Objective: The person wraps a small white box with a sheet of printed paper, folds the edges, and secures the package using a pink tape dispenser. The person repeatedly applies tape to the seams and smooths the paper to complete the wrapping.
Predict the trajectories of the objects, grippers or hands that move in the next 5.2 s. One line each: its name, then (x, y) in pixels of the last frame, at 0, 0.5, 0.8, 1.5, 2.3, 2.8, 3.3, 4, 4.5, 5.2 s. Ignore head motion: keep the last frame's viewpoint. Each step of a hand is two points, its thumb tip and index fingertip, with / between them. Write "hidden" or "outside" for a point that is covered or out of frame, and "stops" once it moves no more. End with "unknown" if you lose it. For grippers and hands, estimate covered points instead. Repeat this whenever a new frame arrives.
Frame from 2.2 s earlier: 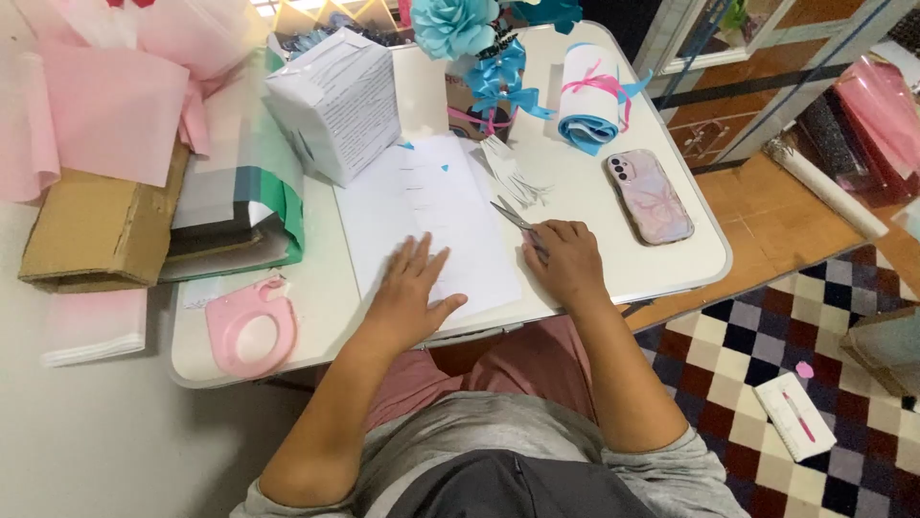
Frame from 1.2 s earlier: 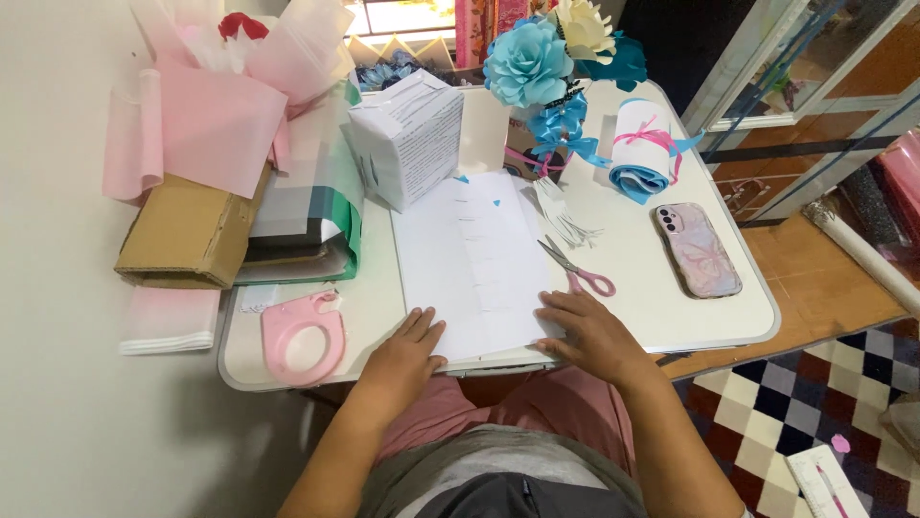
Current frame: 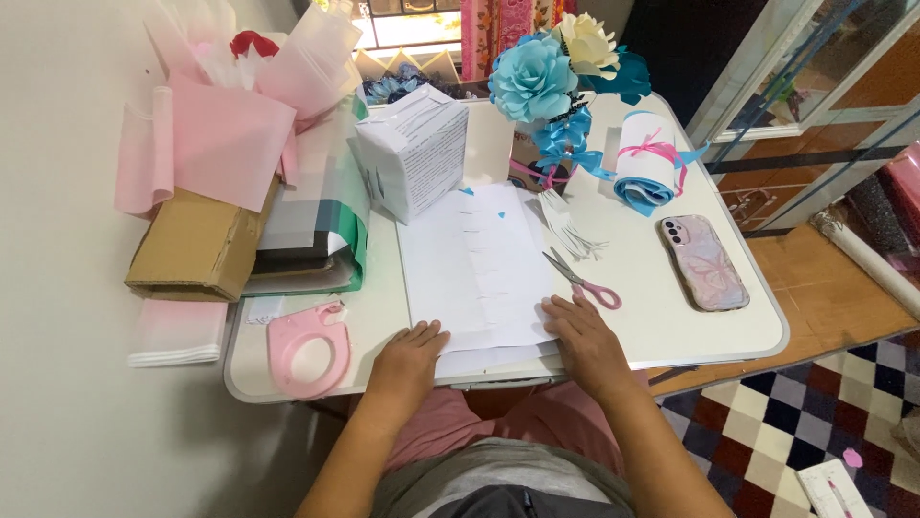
white paper-wrapped box: (414, 152) (414, 152) (414, 152) (414, 152) (408, 130) (321, 236) (445, 276) (477, 276) (424, 273) (424, 273)
printed sheet with diamond cutouts: (476, 269) (473, 267) (474, 268) (476, 266) (475, 257) (534, 246) (597, 215) (571, 256) (504, 301) (512, 295)
left hand: (435, 354)/(446, 336) (421, 353)/(444, 338) (425, 351)/(444, 340) (445, 176)/(359, 114) (417, 173)/(317, 128) (345, 289)/(193, 291) (444, 332)/(345, 257) (465, 327)/(399, 244) (393, 312)/(394, 259) (477, 401)/(443, 321)
right hand: (552, 327)/(550, 327) (532, 333)/(527, 329) (522, 324)/(521, 331) (516, 328)/(527, 331) (523, 321)/(517, 315) (589, 311)/(580, 316) (647, 307)/(647, 303) (614, 322)/(608, 326) (572, 385)/(563, 379) (581, 375)/(581, 373)

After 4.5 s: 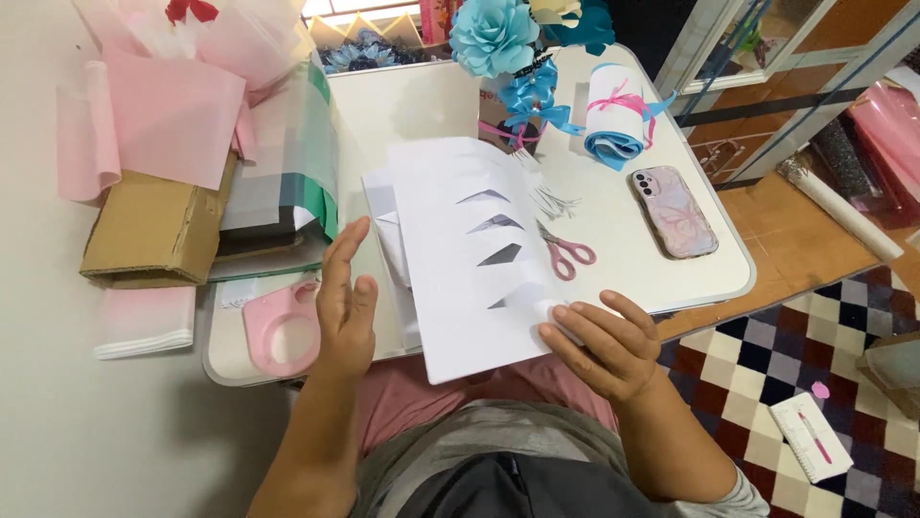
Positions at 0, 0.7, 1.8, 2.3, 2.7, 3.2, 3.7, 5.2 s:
printed sheet with diamond cutouts: (474, 259) (482, 253) (491, 247) (488, 247) (492, 242) (456, 259) (466, 268) (529, 311)
left hand: (362, 279)/(359, 225) (452, 357)/(413, 283) (443, 331)/(425, 288) (448, 328)/(446, 272) (445, 315)/(418, 244) (402, 304)/(414, 308) (413, 311)/(414, 318) (537, 386)/(535, 331)
right hand: (547, 336)/(537, 331) (555, 325)/(554, 323) (580, 276)/(580, 254) (552, 269)/(562, 235) (561, 263)/(579, 221) (544, 307)/(552, 255) (555, 281)/(571, 237) (532, 347)/(570, 262)

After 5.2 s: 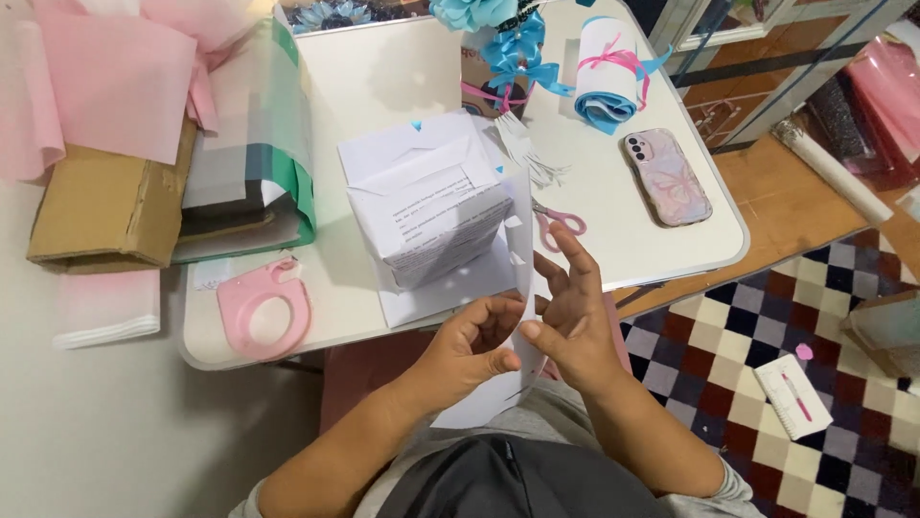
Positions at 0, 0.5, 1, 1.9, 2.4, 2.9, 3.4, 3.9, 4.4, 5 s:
printed sheet with diamond cutouts: (517, 288) (530, 288) (538, 274) (635, 252) (682, 251) (577, 304) (591, 287) (630, 232) (609, 202) (639, 211)
printed sheet with diamond cutouts: (496, 360) (519, 380) (517, 379) (493, 257) (482, 238) (414, 274) (407, 257) (385, 219) (317, 257) (275, 202)
left hand: (526, 366)/(524, 309) (534, 360)/(533, 314) (537, 370)/(539, 322) (434, 311)/(442, 310) (384, 290)/(394, 289) (314, 303)/(317, 293) (336, 293)/(348, 292) (295, 315)/(306, 305) (254, 353)/(241, 324) (209, 324)/(191, 284)
right hand: (520, 326)/(560, 234) (519, 337)/(564, 238) (531, 342)/(578, 239) (627, 286)/(666, 231) (705, 278)/(744, 233) (611, 293)/(627, 254) (638, 292)/(642, 270) (700, 266)/(703, 246) (692, 239)/(697, 220) (722, 260)/(731, 231)

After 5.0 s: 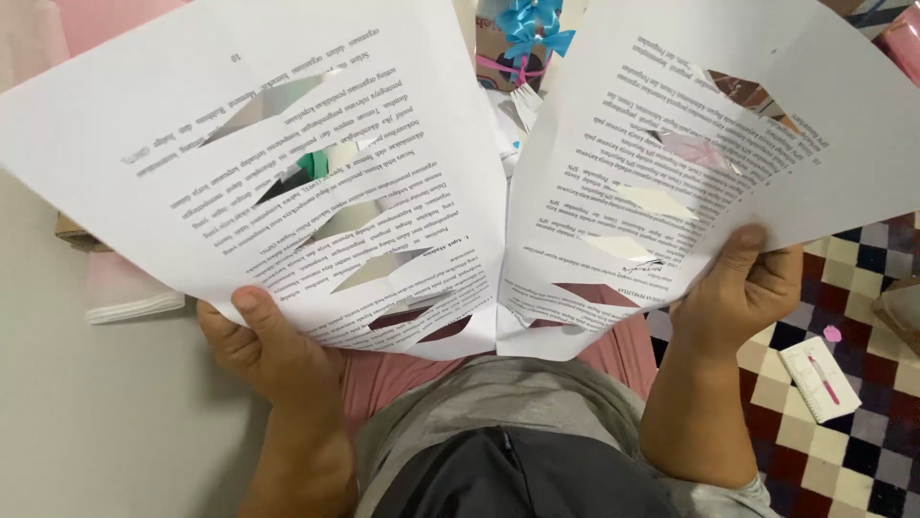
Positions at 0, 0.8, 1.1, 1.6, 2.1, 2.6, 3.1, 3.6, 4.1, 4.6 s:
white paper-wrapped box: (431, 186) (431, 186) (431, 186) (431, 186) (389, 193) (356, 199) (355, 208) (354, 218) (354, 230) hidden
printed sheet with diamond cutouts: (668, 180) (697, 143) (830, 141) (539, 139) (562, 165) (582, 146) (459, 180) (510, 165) stops
printed sheet with diamond cutouts: (302, 173) (220, 240) (236, 214) (283, 217) (466, 210) (467, 199) (125, 267) (386, 189) (468, 182) (477, 244)
left hand: (243, 291)/(224, 254) (142, 373)/(111, 328) (159, 338)/(146, 294) (230, 313)/(224, 291) (401, 217)/(388, 213) (425, 228)/(317, 177) (137, 390)/(60, 308) (356, 285)/(268, 233) (413, 231)/(328, 182) (405, 230)/(378, 194)
right hand: (757, 228)/(767, 198) (826, 210)/(831, 175) (891, 279)/outside (625, 202)/(613, 183) (605, 220)/(599, 202) (635, 203)/(630, 183) (469, 245)/(454, 241) (555, 259)/(520, 192) (558, 222)/(559, 215) (536, 218)/(536, 218)

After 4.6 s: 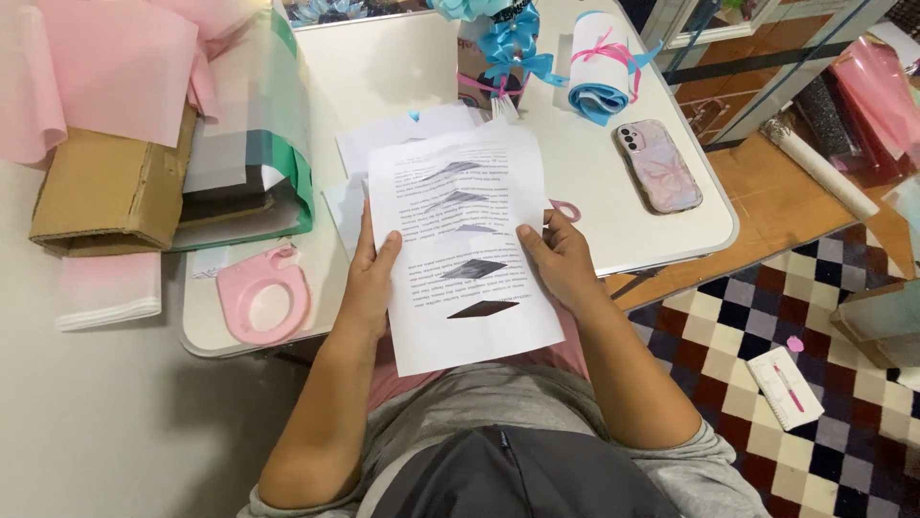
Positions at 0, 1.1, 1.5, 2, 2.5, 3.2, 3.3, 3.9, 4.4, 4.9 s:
white paper-wrapped box: hidden hidden hidden hidden hidden hidden (437, 108) (454, 223) (472, 237) (405, 163)
printed sheet with diamond cutouts: (463, 248) (447, 235) (442, 237) (440, 238) (436, 236) (442, 179) (465, 177) (554, 248) (545, 277) (542, 200)
left hand: (393, 233)/(366, 199) (363, 231)/(340, 215) (395, 223)/(352, 170) (421, 215)/(392, 184) (394, 219)/(364, 193) (411, 242)/(348, 166) (421, 250)/(356, 175) (472, 297)/(488, 307) (470, 294)/(473, 279) (432, 242)/(399, 268)
right hand: (520, 223)/(520, 223) (510, 202)/(508, 186) (524, 187)/(531, 127) (445, 213)/(467, 161) (485, 179)/(477, 163) (571, 218)/(527, 135) (599, 234)/(553, 143) (593, 208)/(531, 166) (587, 215)/(551, 186) (620, 213)/(595, 205)

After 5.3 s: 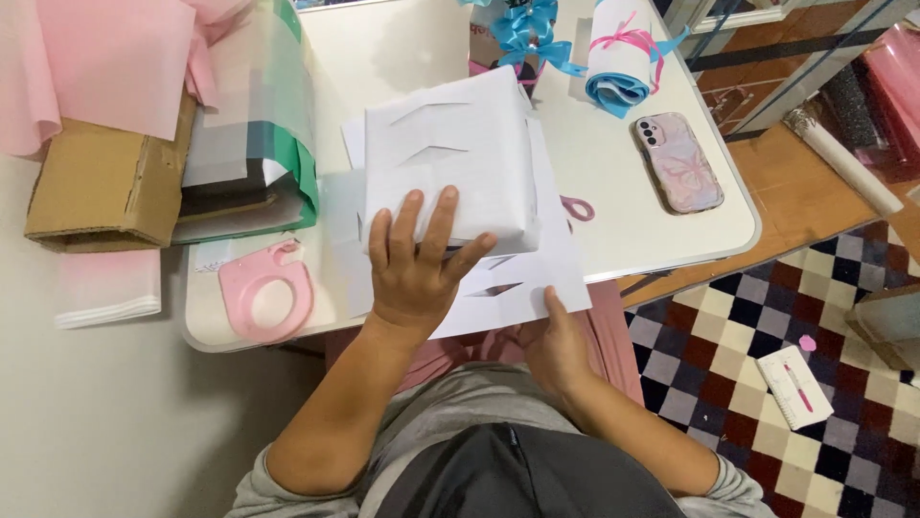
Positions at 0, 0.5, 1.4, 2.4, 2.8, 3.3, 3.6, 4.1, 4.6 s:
white paper-wrapped box: (448, 170) (466, 196) (454, 197) (463, 196) (485, 239) (467, 197) stops
printed sheet with diamond cutouts: (510, 276) (505, 291) (484, 288) (455, 303) stops
left hand: (466, 229)/(501, 236) (487, 246)/(525, 240) (460, 259)/(432, 209) (430, 283)/(402, 236) (427, 313)/(379, 276) (412, 275)/(381, 216) (411, 254)/(397, 219) (409, 249)/(387, 211) (310, 304)/(292, 310)
right hand: (550, 262)/(514, 292) (529, 306)/(491, 330) (523, 304)/(498, 321) (543, 264)/(534, 242) (528, 302)/(543, 271) (541, 266)/(544, 224) (530, 240)/(532, 207) (528, 241)/(539, 196) (536, 261)/(549, 218)

